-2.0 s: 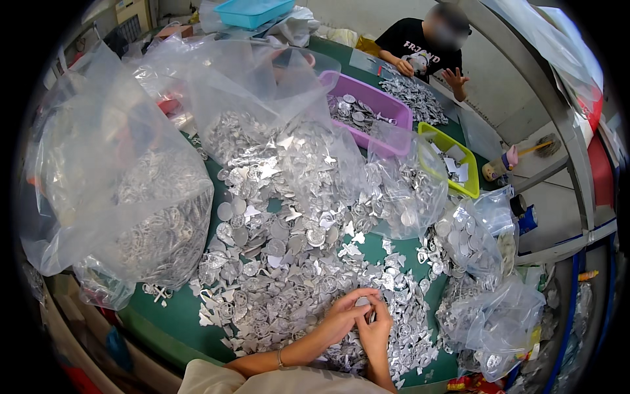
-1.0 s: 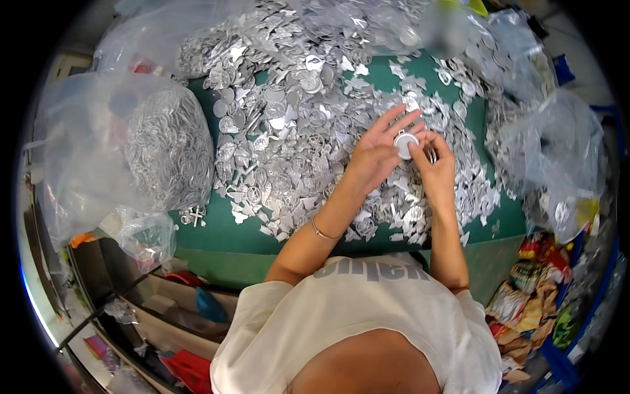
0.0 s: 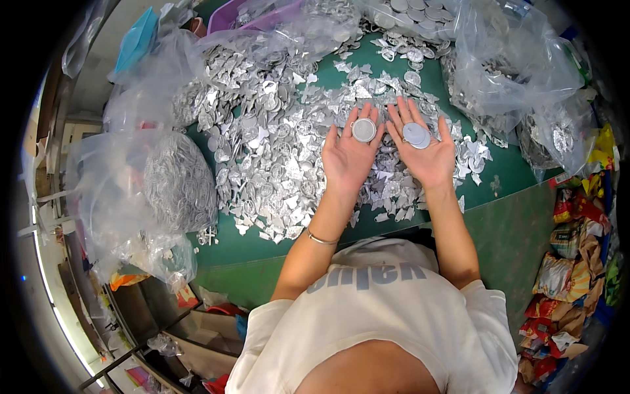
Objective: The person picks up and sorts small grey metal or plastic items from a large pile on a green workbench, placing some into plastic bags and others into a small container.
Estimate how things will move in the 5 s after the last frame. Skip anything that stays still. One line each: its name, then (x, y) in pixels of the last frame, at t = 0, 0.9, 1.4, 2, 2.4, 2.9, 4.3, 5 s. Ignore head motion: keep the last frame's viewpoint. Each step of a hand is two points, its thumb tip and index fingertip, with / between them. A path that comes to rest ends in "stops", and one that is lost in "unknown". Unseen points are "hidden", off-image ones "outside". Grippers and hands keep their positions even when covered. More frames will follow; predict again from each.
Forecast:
round rimmed metal medallion: (364, 130) (358, 150) (346, 139) (341, 140) (340, 139) (339, 138) (344, 140) (380, 145)
stack of plain metal discs: hidden hidden hidden hidden hidden (407, 120) (435, 145) hidden
left hand: (334, 125)/(356, 107) (357, 139)/(350, 117) (324, 132)/(334, 111) (319, 135)/(328, 113) (314, 135)/(326, 112) (313, 134)/(324, 111) (317, 137)/(331, 108) (371, 136)/(372, 113)

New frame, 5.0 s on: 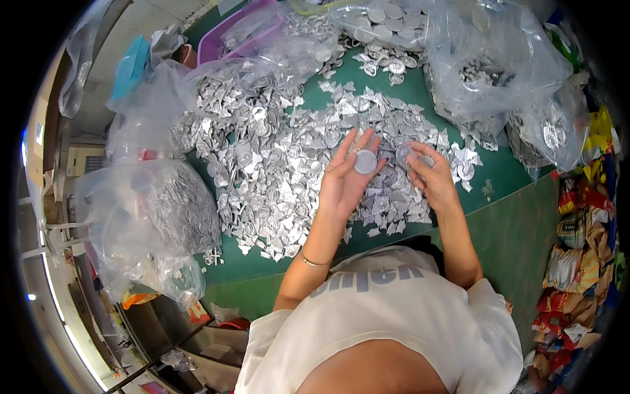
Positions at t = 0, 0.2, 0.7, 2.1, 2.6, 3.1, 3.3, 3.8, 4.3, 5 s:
round rimmed metal medallion: (365, 162) (363, 175) (372, 163) hidden hidden hidden (357, 150) (336, 142) (340, 144) (345, 148)
stack of plain metal discs: hidden hidden hidden (258, 185) (207, 266) (286, 184) (366, 148) (366, 150) (366, 153) (360, 147)
round embossed metal medallion: (405, 154) (393, 150) (392, 152) (262, 207) (193, 273) hidden hidden hidden hidden hidden
left hand: (355, 154)/(356, 130) (362, 155)/(366, 141) (383, 156)/(386, 153) (379, 153)/(382, 150) (376, 135)/(379, 134) (370, 137)/(375, 138) (337, 139)/(348, 125) (331, 152)/(327, 123) (343, 158)/(314, 124) (363, 159)/(359, 141)
right hand: (408, 157)/(406, 145) (400, 155)/(398, 141) (396, 149)/(394, 142) (254, 201)/(256, 200) (194, 269)/(198, 267) (268, 176)/(267, 176) (349, 134)/(348, 125) (350, 159)/(352, 141) (373, 127)/(351, 129) (369, 137)/(352, 134)

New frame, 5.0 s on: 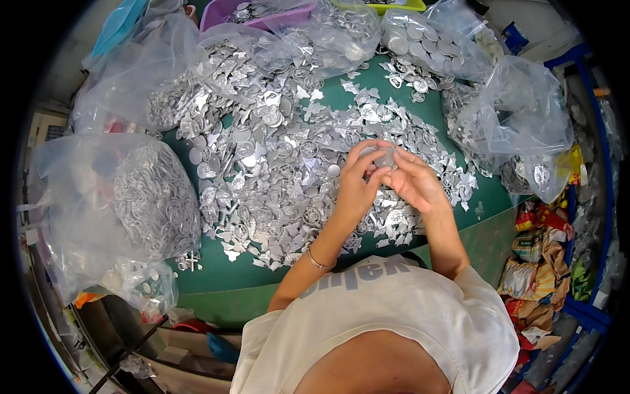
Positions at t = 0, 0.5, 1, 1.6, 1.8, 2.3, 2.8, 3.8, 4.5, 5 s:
round rimmed metal medallion: (368, 156) (352, 156) (349, 156) (350, 159) (361, 161) (342, 156) hidden hidden hidden hidden
stack of plain metal discs: (385, 159) (381, 158) (367, 153) (418, 84) hidden hidden hidden hidden hidden hidden
left hand: (385, 170)/(384, 152) (338, 148)/(354, 147) (340, 149)/(352, 145) (343, 150)/(355, 154) (349, 150)/(362, 153) (329, 159)/(336, 140) (141, 283)/(136, 280) (287, 209)/(284, 194) (284, 226)/(281, 223) (253, 233)/(255, 224)
right hand: (398, 151)/(377, 143) (400, 147)/(375, 139) (370, 165)/(367, 132) (416, 86)/(423, 74) (425, 65)/(434, 59) (379, 186)/(376, 166) (377, 174)/(374, 155) (394, 168)/(392, 152) (335, 159)/(339, 154) (311, 181)/(318, 176)

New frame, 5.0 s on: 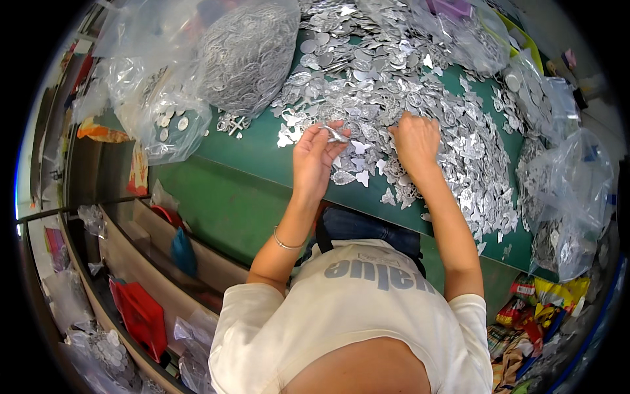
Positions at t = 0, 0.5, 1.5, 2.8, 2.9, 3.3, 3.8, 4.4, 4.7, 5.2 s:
few small metal charms: (334, 135) (339, 144) (370, 150) hidden hidden hidden hidden hidden hidden hidden
left hand: (325, 130)/(331, 125) (340, 147)/(339, 133) (360, 127)/(377, 118) (206, 65)/(204, 57) (180, 71)/(181, 67) (116, 59)/(129, 55) (165, 87)/(148, 84) (361, 154)/(371, 137) (381, 161)/(391, 144) (388, 156)/(404, 149)
right hand: (397, 128)/(406, 128) (410, 119)/(418, 125) (373, 153)/(356, 133) (373, 157)/(371, 158) (371, 161)/(369, 160) (367, 163)/(366, 162) (359, 166)/(359, 161) (461, 173)/(458, 165) (433, 160)/(441, 144) (461, 173)/(466, 170)

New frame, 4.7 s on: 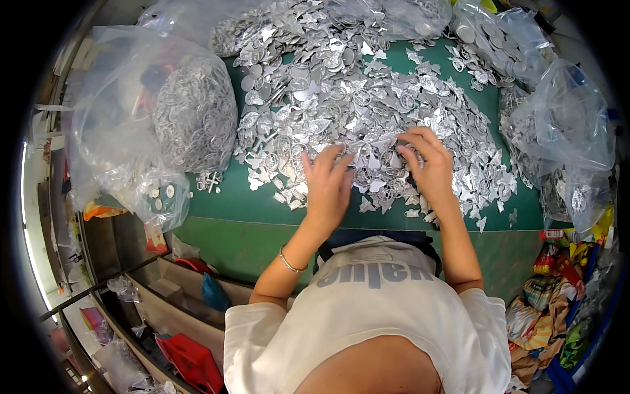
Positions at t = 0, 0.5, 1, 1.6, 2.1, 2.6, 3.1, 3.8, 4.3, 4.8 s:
handful of small metal pieces: hidden (448, 165) hidden hidden (444, 109) (432, 126) (468, 151) (489, 161) (469, 159) (499, 195)
left hand: (349, 172)/(351, 154) (355, 164)/(367, 153) (384, 163)/(393, 154) (360, 130)/(364, 114) (372, 91)/(374, 85) (409, 114)/(417, 108) (415, 147)/(422, 125) (416, 152)/(422, 130) (416, 151)/(421, 129) (417, 181)/(429, 165)
right hand: (400, 154)/(401, 136) (435, 156)/(440, 151) (404, 124)/(409, 122) (398, 133)/(394, 123) (436, 92)/(430, 101) (441, 100)/(429, 105) (459, 142)/(451, 132) (489, 138)/(482, 130) (459, 157)/(466, 157) (503, 180)/(499, 170)

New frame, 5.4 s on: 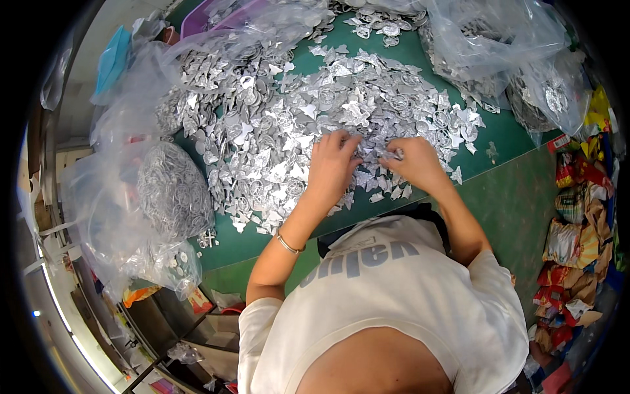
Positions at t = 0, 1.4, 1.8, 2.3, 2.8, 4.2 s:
handful of small metal pieces: (396, 154) (363, 149) (344, 164) (330, 186) (316, 234) (310, 239)
left hand: (356, 159)/(357, 146) (339, 136)/(363, 121) (326, 132)/(342, 124) (320, 160)/(324, 155) (304, 210)/(310, 209) (294, 220)/(301, 215)
right hand: (382, 161)/(393, 156) (346, 148)/(352, 138) (342, 165)/(348, 145) (417, 176)/(422, 146) (422, 147)/(421, 120) (262, 189)/(241, 179)

